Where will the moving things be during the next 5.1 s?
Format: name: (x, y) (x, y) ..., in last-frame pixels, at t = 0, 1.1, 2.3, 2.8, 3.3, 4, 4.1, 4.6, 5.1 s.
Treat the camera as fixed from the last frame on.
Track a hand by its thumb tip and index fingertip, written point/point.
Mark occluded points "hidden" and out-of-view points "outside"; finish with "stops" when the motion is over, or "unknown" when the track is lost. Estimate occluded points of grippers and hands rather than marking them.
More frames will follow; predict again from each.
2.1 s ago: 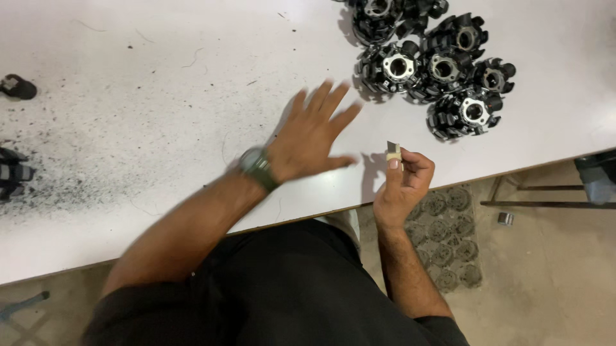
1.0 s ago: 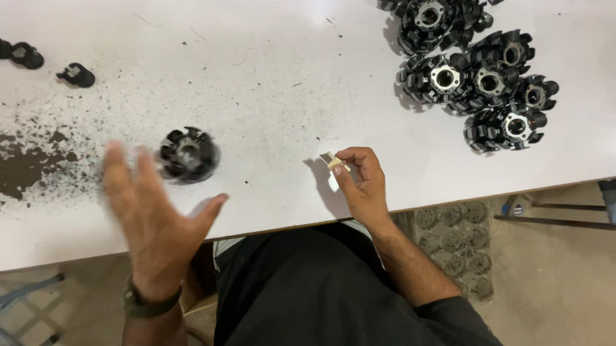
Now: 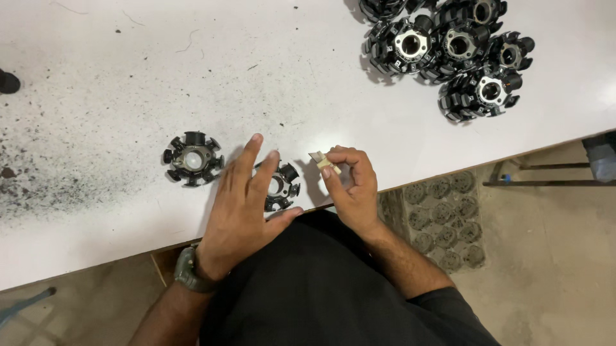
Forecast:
small blade with taped handle: (324, 163) (299, 191) (307, 188) (303, 181) (302, 193) (294, 196) (293, 196) (310, 175) (327, 154)
black stator with metal hub: (273, 185) (275, 185) (274, 188) (276, 185) (282, 188) (280, 189) (279, 190) (301, 174) (347, 116)
black stator with metal hub: (193, 160) (193, 160) (193, 160) (193, 160) (193, 160) (193, 160) (193, 160) (193, 160) (267, 186)
left hand: (295, 211)/(272, 155) (281, 184)/(277, 180) (273, 190)/(258, 179) (264, 179)/(262, 168) (271, 182)/(269, 173) (263, 193)/(261, 191) (263, 192)/(261, 191) (242, 176)/(214, 153) (282, 212)/(267, 170)
right hand: (325, 171)/(332, 158) (292, 191)/(294, 181) (298, 186)/(304, 179) (296, 181)/(299, 175) (291, 191)/(294, 185) (287, 195)/(289, 190) (286, 194)/(288, 189) (303, 173)/(305, 167) (326, 157)/(331, 149)

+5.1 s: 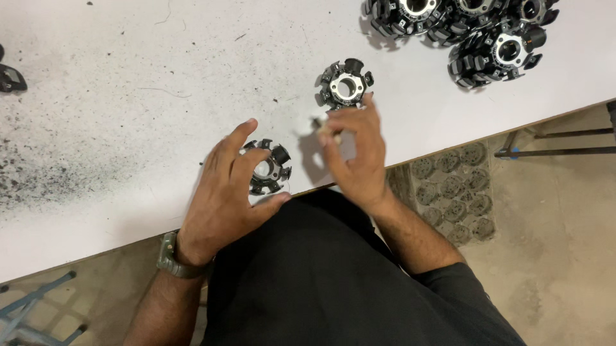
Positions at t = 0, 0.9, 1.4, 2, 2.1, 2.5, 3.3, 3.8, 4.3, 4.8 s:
small blade with taped handle: (325, 131) (293, 164) (287, 168) (287, 169) (285, 169) (283, 168) (290, 161) (290, 160) (290, 172) (345, 143)
left hand: (280, 195)/(262, 151) (268, 164)/(261, 152) (263, 166)/(258, 161) (263, 162)/(257, 159) (262, 162)/(257, 159) (256, 162)/(250, 158) (253, 156)/(251, 145) (257, 159)/(255, 150) (252, 167)/(252, 160) (255, 173)/(255, 166)
right hand: (324, 134)/(330, 125) (287, 165)/(287, 156) (281, 170)/(281, 158) (280, 171)/(282, 161) (279, 171)/(279, 162) (279, 170)/(278, 159) (283, 160)/(286, 155) (284, 163)/(285, 155) (283, 174)/(281, 165) (277, 175)/(276, 167)

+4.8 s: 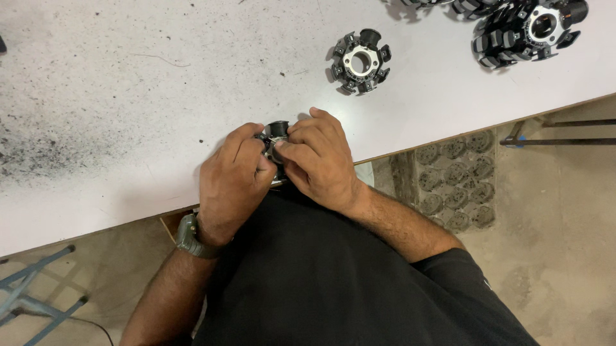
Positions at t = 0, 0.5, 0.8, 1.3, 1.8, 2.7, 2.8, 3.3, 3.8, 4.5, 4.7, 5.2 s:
small blade with taped handle: (356, 124) (415, 95) (434, 94) (440, 95) (384, 100) (371, 102) (373, 101) (295, 130) (293, 132) (292, 173) stops
black stator with metal hub: (275, 151) (320, 126) (385, 53) (424, 44) stops
small black coil: hidden hidden hidden hidden hidden (223, 115) (223, 117) (276, 154) stops
left hand: (258, 152)/(258, 145) (342, 155)/(320, 81) (401, 87)/(397, 7) (256, 201)/(262, 150) outside (211, 119)/(190, 109) (230, 128)/(209, 114) (269, 167)/(275, 143) (262, 166)/(263, 157) (266, 166)/(264, 165) stops
right hand: (282, 156)/(282, 147) (417, 103)/(433, 95) (437, 103)/(449, 98) (438, 107)/(457, 97) (387, 111)/(401, 98) (374, 113)/(383, 101) (376, 112)/(384, 100) (288, 171)/(287, 139) (277, 167)/(286, 145) (291, 175)/(290, 168) stops

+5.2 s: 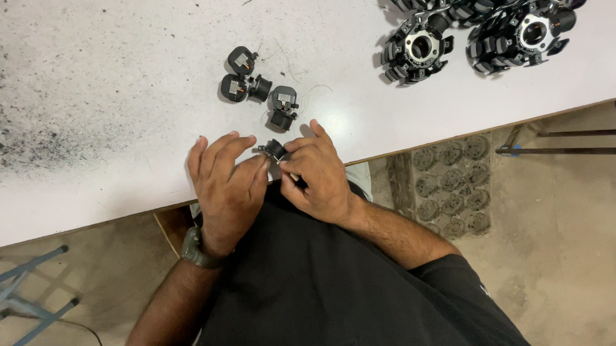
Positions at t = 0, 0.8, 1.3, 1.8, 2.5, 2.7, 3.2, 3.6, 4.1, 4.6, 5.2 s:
small blade with taped handle: (290, 173) (291, 147) (292, 132) (291, 135) (296, 154) (292, 178) hidden hidden hidden hidden hidden
small black coil: (273, 151) (270, 149) (271, 150) (274, 154) (279, 156) (281, 157) (283, 158) (323, 118) (325, 112) stops
left hand: (263, 161)/(261, 159) (260, 159)/(256, 150) (255, 157)/(254, 147) (256, 161)/(257, 156) (268, 165)/(259, 162) (271, 165)/(263, 162) (275, 166)/(268, 164) (275, 130)/(260, 118) (310, 120)/(301, 116) (310, 121)/(305, 118) (309, 124)/(305, 125)
right hand: (284, 172)/(287, 169) (283, 174)/(273, 165) (275, 165)/(283, 143) (276, 170)/(285, 147) (289, 176)/(290, 168) (288, 179)/(291, 173) (289, 178)/(292, 177) (324, 138)/(327, 134) stops

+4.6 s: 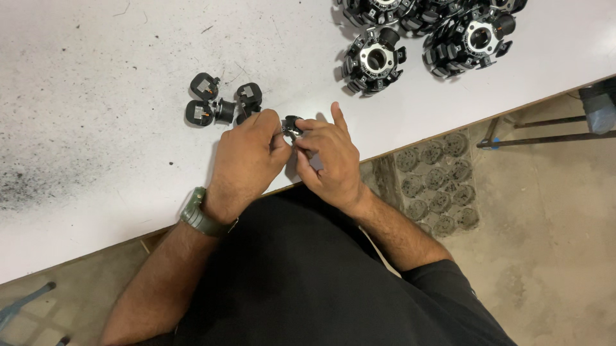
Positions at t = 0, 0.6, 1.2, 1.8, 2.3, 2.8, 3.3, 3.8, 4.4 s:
small blade with taped handle: hidden hidden (292, 134) (303, 134) (269, 145) (273, 145) (277, 186) (276, 189) hidden
small black coil: (292, 127) (290, 128) (310, 94) stops
small black coil: (246, 115) (246, 115) (246, 115) (251, 146) (254, 169) (257, 167) (252, 168) stops
left hand: (279, 138)/(273, 135) (279, 141)/(275, 142) (268, 131)/(228, 111) (241, 134)/(253, 117) (245, 183)/(240, 143) (240, 188)/(239, 183) (249, 176)/(243, 171) (252, 176)/(250, 183) (250, 179)/(247, 174)
right hand: (299, 149)/(299, 143) (297, 148)/(297, 145) (304, 153)/(290, 144) (316, 149)/(298, 146) (256, 180)/(265, 155) (254, 179)/(269, 158) (273, 186)/(271, 180) (270, 186)/(269, 181) (271, 188)/(273, 185)

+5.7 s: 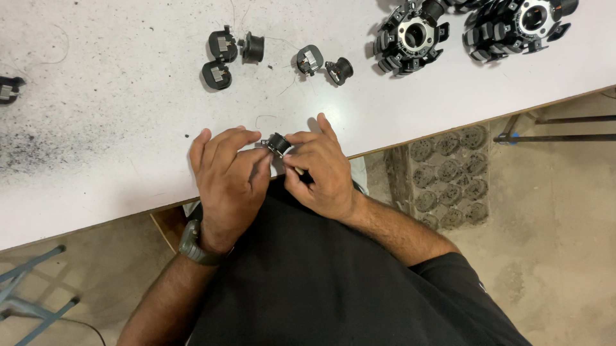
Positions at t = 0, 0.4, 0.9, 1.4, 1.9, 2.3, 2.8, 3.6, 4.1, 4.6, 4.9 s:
small blade with taped handle: (295, 168) (293, 162) (291, 153) (290, 123) (288, 125) (303, 140) (299, 173) (336, 115) (304, 128) (302, 175) (301, 175)
small black coil: (277, 145) (275, 145) (275, 139) (276, 145) (278, 148) (283, 149) (288, 150) (339, 79) stops
small black coil: (309, 60) (309, 60) (309, 60) (309, 60) (309, 60) (309, 60) (309, 60) (304, 89) (289, 146) stops
left hand: (267, 154)/(264, 153) (266, 157)/(265, 152) (266, 159)/(259, 137) (256, 152)/(255, 142) (264, 154)/(264, 143) (269, 155)/(262, 153) (275, 155)/(267, 155) (303, 104)/(307, 78) (273, 159)/(277, 150) (274, 162)/(272, 156) (276, 160)/(276, 159)
right hand: (288, 165)/(291, 162) (286, 169)/(289, 169) (294, 166)/(283, 162) (278, 160)/(285, 136) (278, 162)/(283, 139) (296, 160)/(295, 153) (294, 169)/(297, 168) (340, 136)/(329, 122) (285, 160)/(298, 142) (297, 170)/(298, 166) (293, 171)/(295, 169)

